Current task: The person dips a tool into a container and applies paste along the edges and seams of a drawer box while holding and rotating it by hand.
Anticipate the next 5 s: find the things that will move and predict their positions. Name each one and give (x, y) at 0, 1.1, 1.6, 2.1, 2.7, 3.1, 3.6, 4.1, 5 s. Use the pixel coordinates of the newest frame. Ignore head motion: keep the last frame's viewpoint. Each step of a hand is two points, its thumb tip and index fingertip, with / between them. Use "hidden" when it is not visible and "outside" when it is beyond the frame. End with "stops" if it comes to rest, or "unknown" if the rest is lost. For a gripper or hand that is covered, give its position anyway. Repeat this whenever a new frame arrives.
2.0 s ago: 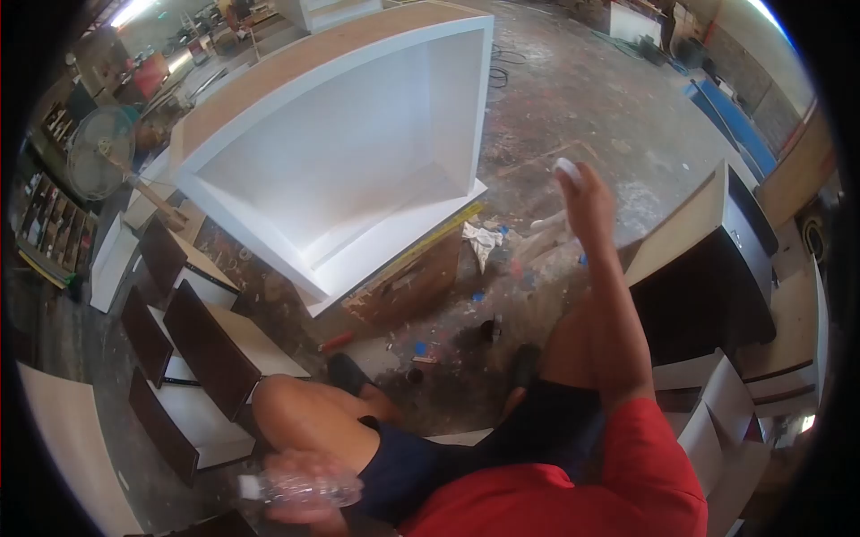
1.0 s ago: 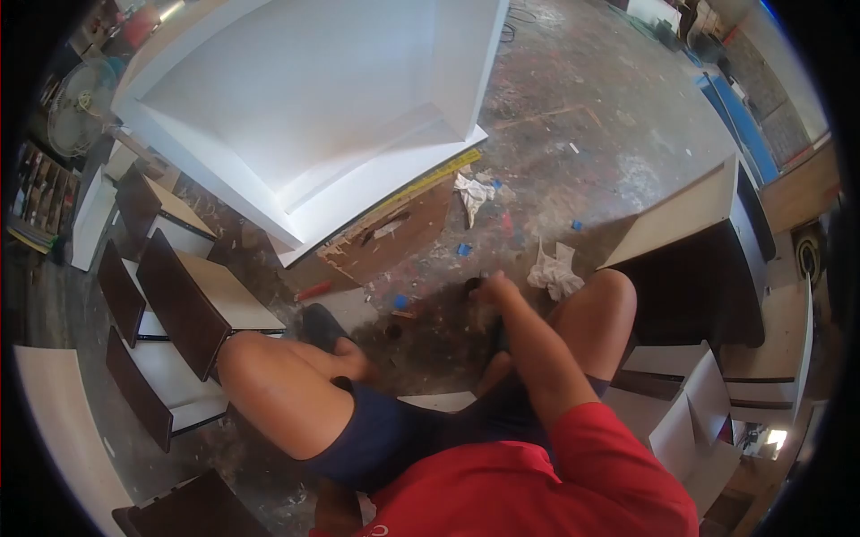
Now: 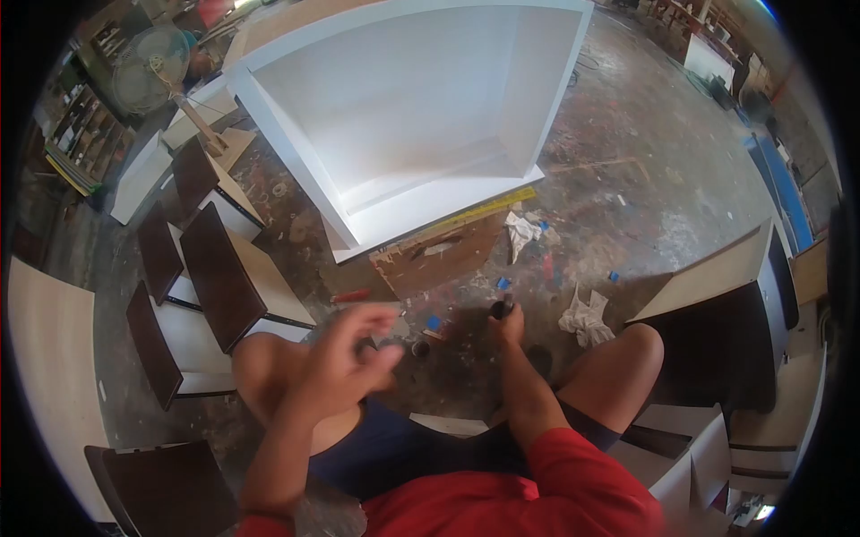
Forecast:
small cup of dark paste: (501, 309) (457, 261) (484, 249) (475, 257) (489, 254) (488, 251) (479, 253) (477, 254) (488, 259)
flat paintbrush: hidden (509, 266) (508, 240) (558, 219) (505, 250) (520, 244) (516, 273) (520, 277) (535, 240)
left hand: (394, 352)/(387, 315) (477, 304)/(460, 244) (489, 309)/(478, 250) (486, 310)/(476, 255) (494, 311)/(483, 257) (494, 313)/(483, 257) stops
right hand: (490, 318)/(511, 306) (537, 281)/(529, 247) (561, 258)/(532, 248) (571, 204)/(548, 209) (507, 260)/(503, 245) (497, 252)/(514, 238) (496, 275)/(503, 260) (503, 279)/(509, 261) (521, 225)/(528, 236)

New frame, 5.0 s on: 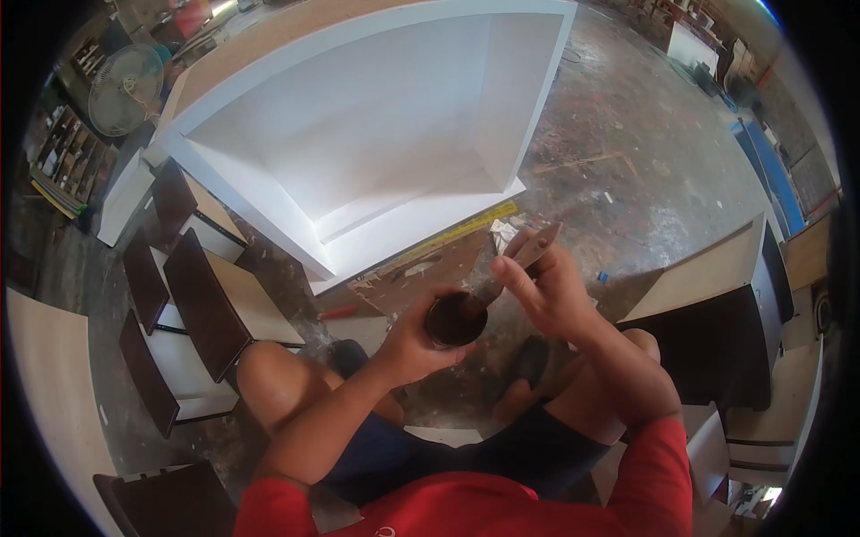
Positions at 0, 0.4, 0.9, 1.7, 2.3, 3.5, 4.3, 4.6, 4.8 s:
flat paintbrush: (516, 264) (518, 265) (541, 272) (534, 266) (547, 256) (557, 279) (526, 268) (530, 290) (547, 274)
right hand: (497, 263)/(506, 271) (511, 250)/(517, 252) (545, 263)/(550, 262) (543, 251)/(546, 259) (545, 246)/(552, 249) (568, 285)/(566, 273) (533, 245)/(542, 260) (537, 286)/(543, 284) (558, 285)/(558, 273)

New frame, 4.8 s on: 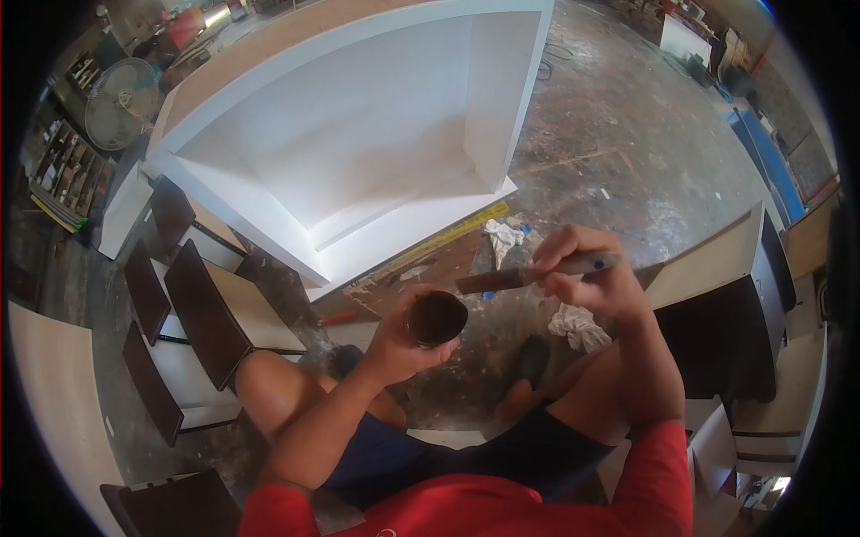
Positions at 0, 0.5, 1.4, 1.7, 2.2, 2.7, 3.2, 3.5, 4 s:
small cup of dark paste: (435, 320) (436, 321) (437, 318) (439, 319) (433, 316) (431, 315) (434, 309) (437, 310) (424, 299)
flat paintbrush: (535, 274) (516, 292) (533, 266) (524, 283) (532, 269) (535, 266) (524, 268) (525, 257) (537, 265)
left hand: (454, 347)/(445, 294) (456, 348)/(449, 294) (453, 345)/(444, 292) (458, 347)/(450, 294) (455, 346)/(445, 293) (452, 345)/(440, 295) (458, 337)/(447, 287) (461, 338)/(448, 284) (449, 328)/(436, 280)
right hand: (546, 284)/(546, 272) (534, 291)/(538, 280) (540, 273)/(543, 265) (537, 295)/(537, 281) (550, 285)/(549, 274) (547, 285)/(549, 268) (533, 255)/(547, 261) (534, 229)/(555, 244) (545, 273)/(554, 261)

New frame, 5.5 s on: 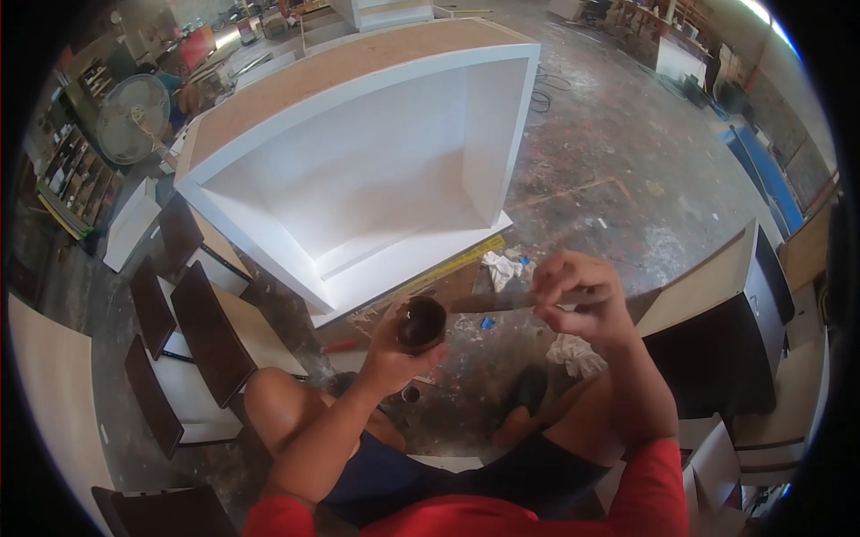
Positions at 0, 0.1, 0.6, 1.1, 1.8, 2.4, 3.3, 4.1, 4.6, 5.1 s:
small cup of dark paste: (421, 325) (423, 330) (430, 337) (423, 329) (415, 319) (439, 329) (486, 350) (479, 361) stops
flat paintbrush: (524, 299) (508, 310) (500, 309) (509, 315) (503, 324) (571, 252) (647, 192) (608, 168) (571, 148) (568, 147)
white drawer box with plywood back: (363, 168) (363, 168) (363, 168) (363, 168) (363, 168) (363, 168) (363, 168) (363, 168) (363, 168) (369, 142)
left hand: (443, 355)/(432, 312) (447, 353)/(435, 311) (452, 359)/(441, 314) (448, 356)/(435, 310) (441, 346)/(429, 310) (464, 354)/(452, 313) (493, 362)/(483, 337) (475, 372)/(460, 338) (398, 151)/(364, 108) (355, 36)/(367, 30)
right hand: (539, 316)/(544, 305) (521, 318)/(525, 304) (509, 288)/(525, 297) (520, 318)/(525, 309) (533, 344)/(519, 339) (579, 258)/(573, 251) (650, 215)/(650, 211) (618, 193)/(615, 183) (540, 171)/(535, 171) (503, 175)/(525, 161)

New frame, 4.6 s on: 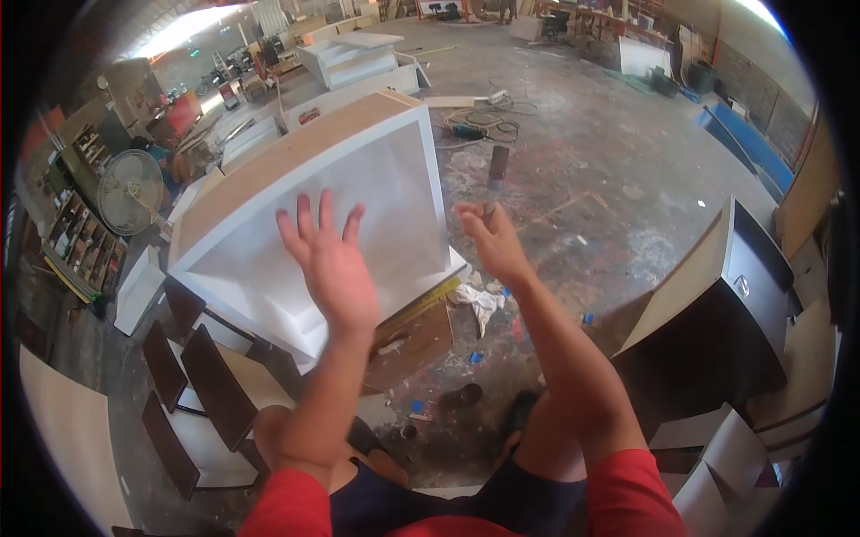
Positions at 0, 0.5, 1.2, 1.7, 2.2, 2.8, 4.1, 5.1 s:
flat paintbrush: (494, 185) (483, 187) (433, 288) (423, 295) (417, 296) (417, 296) (418, 296) (411, 300)
left hand: (306, 236)/(289, 201) (264, 153)/(281, 136) (186, 194)/(233, 159) (230, 228)/(260, 188) (242, 235)/(247, 188) (236, 236)/(248, 201) (248, 236)/(264, 203) (237, 249)/(254, 230)
right hand: (466, 215)/(466, 214) (426, 227)/(449, 209) (354, 336)/(396, 266) (355, 334)/(391, 271) (352, 335)/(391, 272) (346, 338)/(394, 268) (353, 336)/(390, 272) (341, 341)/(382, 272)

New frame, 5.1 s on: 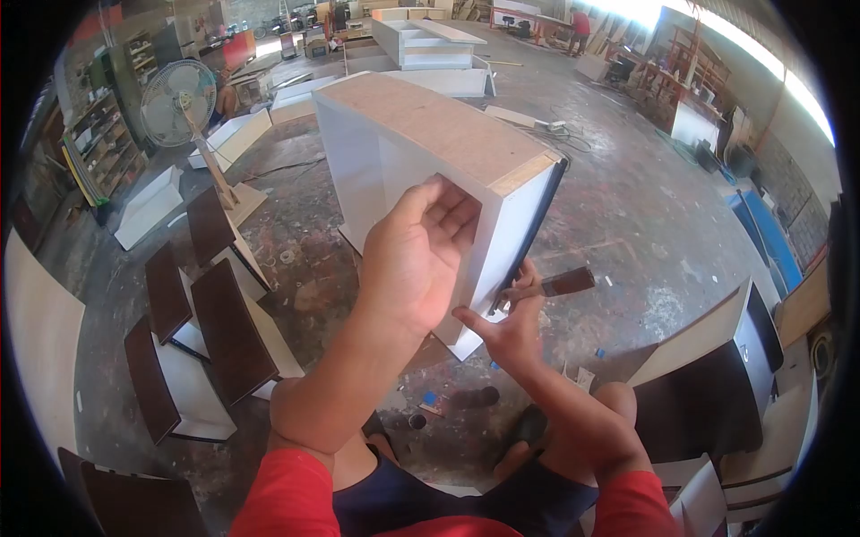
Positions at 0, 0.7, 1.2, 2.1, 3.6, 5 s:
flat paintbrush: (540, 289) (538, 290) (535, 294) (496, 378) (449, 396) (437, 401)
white drawer box with plywood back: (427, 204) (429, 207) (429, 207) (424, 217) (425, 251) (421, 250)
left hand: (434, 183)/(449, 171) (444, 173)/(454, 183) (424, 157)/(469, 140) (400, 253)/(416, 217) (428, 311)/(426, 277) (425, 310)/(423, 277)
right hand: (455, 313)/(514, 256) (455, 313)/(514, 260) (452, 317)/(511, 257) (517, 385)/(500, 386) (459, 407)/(457, 405) (451, 414)/(450, 407)

